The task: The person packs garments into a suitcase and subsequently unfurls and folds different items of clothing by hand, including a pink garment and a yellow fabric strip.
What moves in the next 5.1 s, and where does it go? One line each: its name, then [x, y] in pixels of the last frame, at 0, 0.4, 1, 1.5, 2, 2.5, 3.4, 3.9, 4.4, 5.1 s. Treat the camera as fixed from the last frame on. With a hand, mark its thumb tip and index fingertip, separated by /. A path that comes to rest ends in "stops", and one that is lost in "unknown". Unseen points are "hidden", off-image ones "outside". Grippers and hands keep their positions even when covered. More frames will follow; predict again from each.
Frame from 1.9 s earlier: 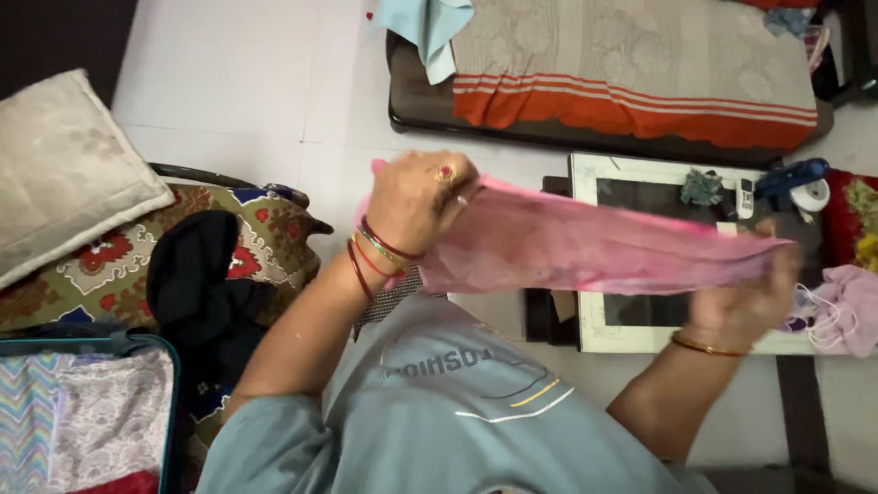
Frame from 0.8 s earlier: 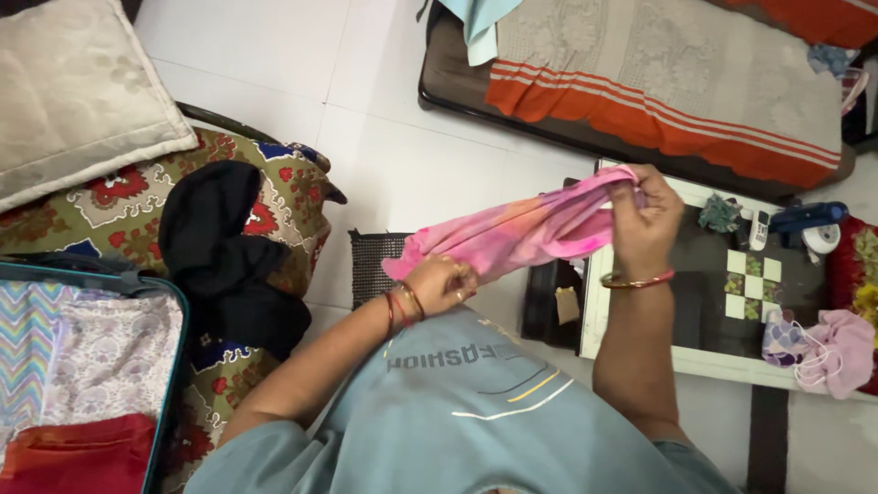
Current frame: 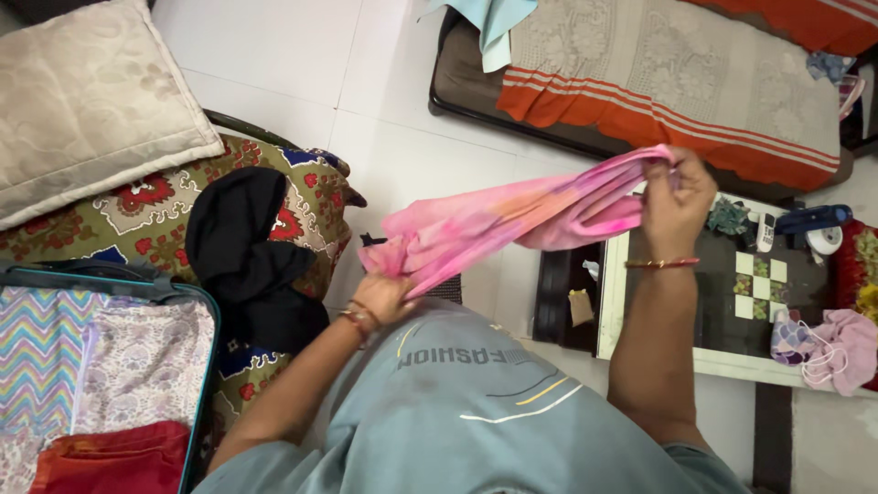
pink tie-dye garment: [519, 217] [529, 202] [524, 213] [520, 222] [319, 225] [298, 206] [298, 211] [318, 216] [393, 236] [516, 231]
left hand: [415, 304]/[410, 286] [319, 296]/[313, 298] [275, 231]/[275, 225] [357, 344]/[357, 335] [374, 330]/[370, 326] [388, 266]/[385, 266] [384, 265]/[388, 261] [326, 238]/[331, 242] [410, 215]/[405, 204] [381, 263]/[381, 261]
right hand: [652, 157]/[650, 159] [711, 141]/[705, 152] [743, 190]/[735, 199] [697, 91]/[702, 88] [271, 106]/[252, 107] [371, 243]/[358, 239] [394, 269]/[375, 264] [400, 279]/[377, 278] [461, 280]/[447, 283] [697, 177]/[710, 172]

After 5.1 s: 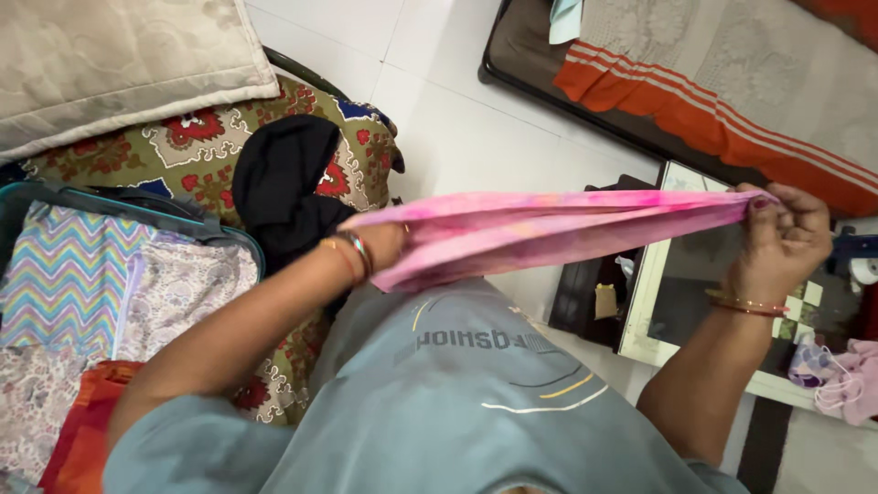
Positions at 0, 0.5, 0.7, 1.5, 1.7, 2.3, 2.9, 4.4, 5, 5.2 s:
pink tie-dye garment: [549, 228] [587, 216] [586, 232] [620, 264] [621, 263] [608, 279] [597, 255] [570, 154] [604, 172] [642, 202]
left hand: [400, 241]/[400, 239] [403, 293]/[395, 284] [447, 269]/[440, 261] [483, 243]/[480, 238] [486, 247]/[481, 237] [490, 244]/[491, 238] [457, 162]/[455, 161] outside outside [455, 62]/[462, 51]
right hand: [763, 197]/[779, 194] [820, 218]/[839, 219] [823, 251]/[830, 252] [850, 288]/[854, 296] [849, 294]/[851, 298] [844, 329]/[852, 331] [846, 333]/[849, 339] [793, 197]/[804, 193] [832, 202]/[858, 205] [876, 242]/outside

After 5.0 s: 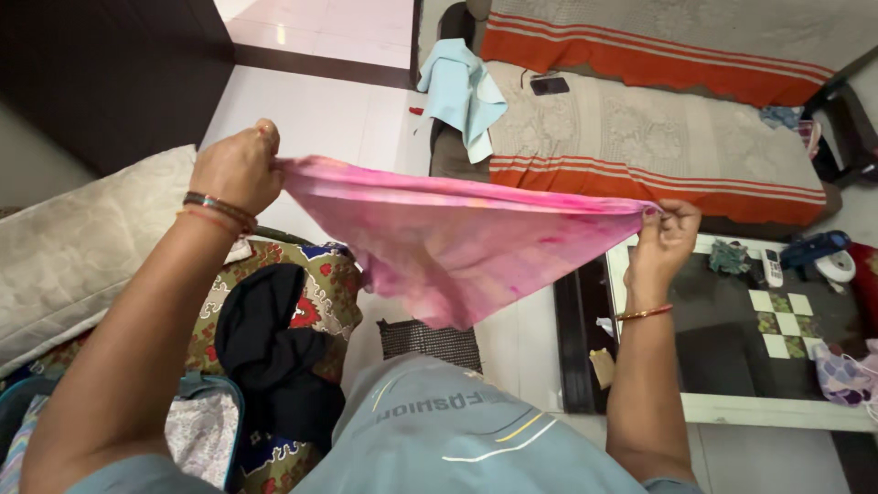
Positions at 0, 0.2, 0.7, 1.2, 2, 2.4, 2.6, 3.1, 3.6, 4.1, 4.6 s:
pink tie-dye garment: [460, 240] [480, 253] [463, 315] [458, 255] [464, 234] [460, 179] [409, 254] [385, 303] [412, 165] [464, 212] [555, 189]
left hand: [276, 166]/[274, 152] [288, 199]/[292, 191] [481, 172]/[475, 175] [458, 232]/[457, 199] [396, 261]/[400, 235] [309, 60]/[330, 60] [326, 242]/[354, 233] [333, 288]/[342, 282] [278, 250]/[262, 209] [366, 216]/[378, 202] [346, 162]/[344, 142]
right hand: [650, 209]/[667, 205] [689, 227]/[706, 227] [491, 166]/[499, 138] [502, 173]/[495, 177] [535, 204]/[531, 208] [586, 131]/[594, 110] [500, 266]/[470, 253] [434, 277]/[426, 276] [432, 174]/[422, 159] [455, 164]/[445, 149] [488, 139]/[473, 122]

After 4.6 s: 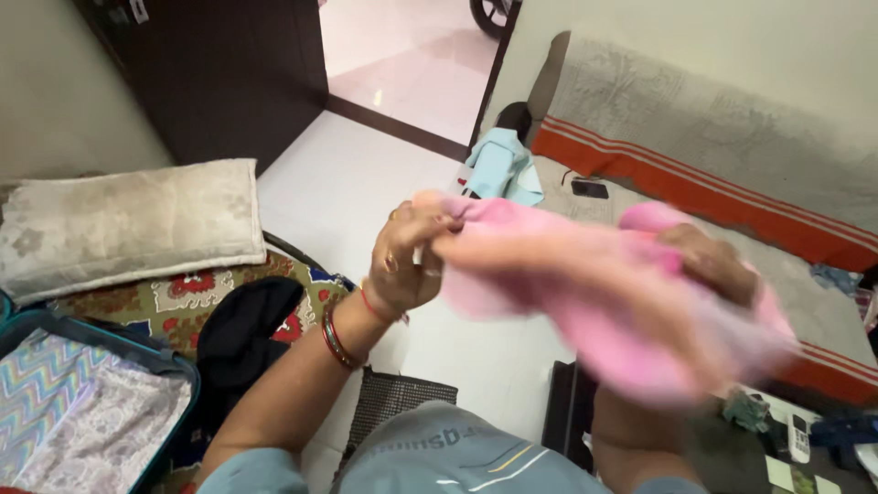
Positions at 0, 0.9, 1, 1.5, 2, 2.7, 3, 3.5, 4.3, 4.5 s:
pink tie-dye garment: [610, 288] [484, 205] [472, 219] [421, 256] [350, 296] [232, 395] [85, 406] [73, 423] [133, 427] [132, 424]
left hand: [431, 214]/[436, 197] [426, 137]/[437, 131] [421, 138]/[431, 134] [372, 193]/[384, 187] [300, 266]/[311, 259] [106, 398]/[118, 377] outside outside outside [137, 490]/outside
right hand: [554, 226]/[545, 209] [571, 183]/[563, 166] [565, 195]/[553, 181] [503, 234]/[499, 222] [439, 289]/[444, 274] [312, 341]/[298, 334] [171, 292]/[154, 287] [233, 391]/[215, 390] [177, 400]/[154, 383] [214, 414]/[177, 409]

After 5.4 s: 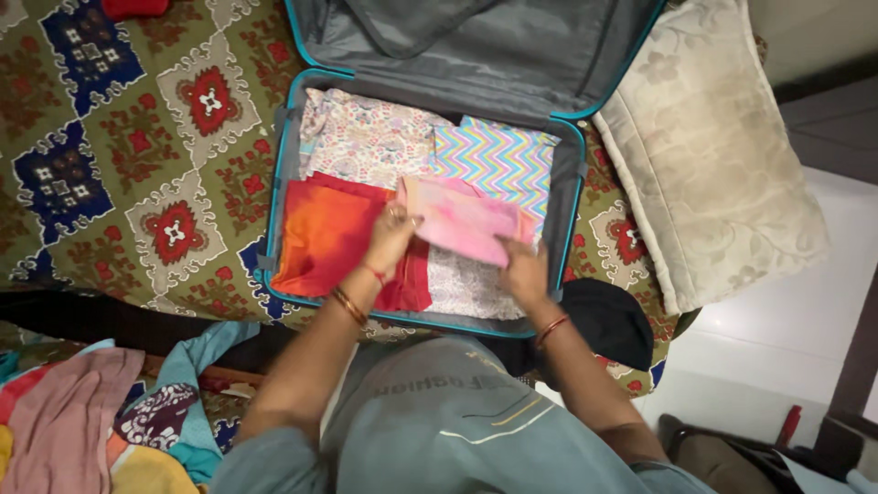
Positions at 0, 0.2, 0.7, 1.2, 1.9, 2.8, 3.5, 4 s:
pink tie-dye garment: [466, 220] [458, 168] [412, 186] stops
long yellow fabric strip: [4, 450] [4, 450] [4, 450] [4, 450] [4, 450] outside outside outside
left hand: [418, 218]/[413, 211] [406, 148]/[401, 146] [365, 234]/[355, 227] [411, 467]/[411, 461] outside outside outside outside
right hand: [503, 263]/[496, 233] [527, 193]/[516, 163] [458, 260]/[461, 230] [483, 365]/[476, 346] outside outside outside outside

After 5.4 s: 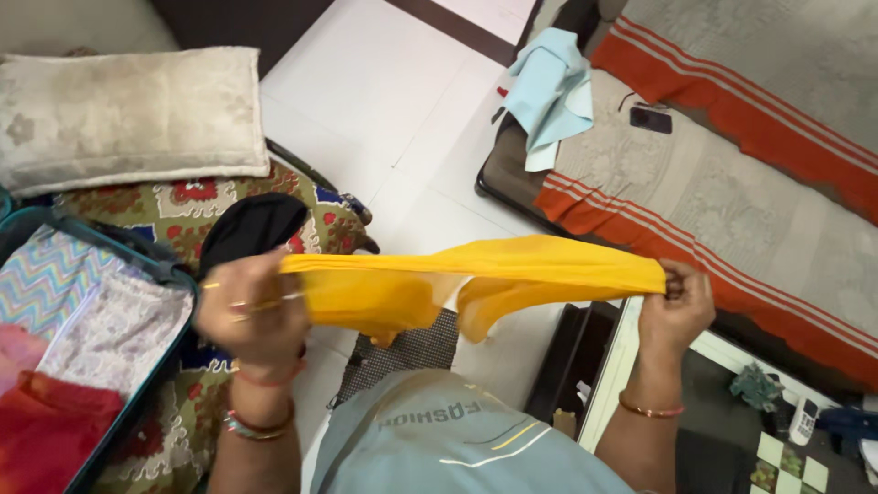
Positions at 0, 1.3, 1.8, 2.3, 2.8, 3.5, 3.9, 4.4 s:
long yellow fabric strip: [473, 274] [497, 194] [499, 159] [498, 245] [503, 284] [504, 303] [554, 349] [447, 288]
left hand: [283, 264]/[288, 248] [481, 100]/[483, 90] outside [472, 215]/[479, 211] [436, 251]/[435, 229] [383, 225]/[376, 221] [381, 232]/[389, 224] [457, 286]/[447, 289]
right hand: [653, 269]/[659, 264] [590, 222]/[595, 219] [643, 292]/[643, 290] [639, 334]/[642, 327] [610, 319]/[607, 318] [643, 347]/[648, 344] [804, 433]/[812, 435] [487, 299]/[486, 296]

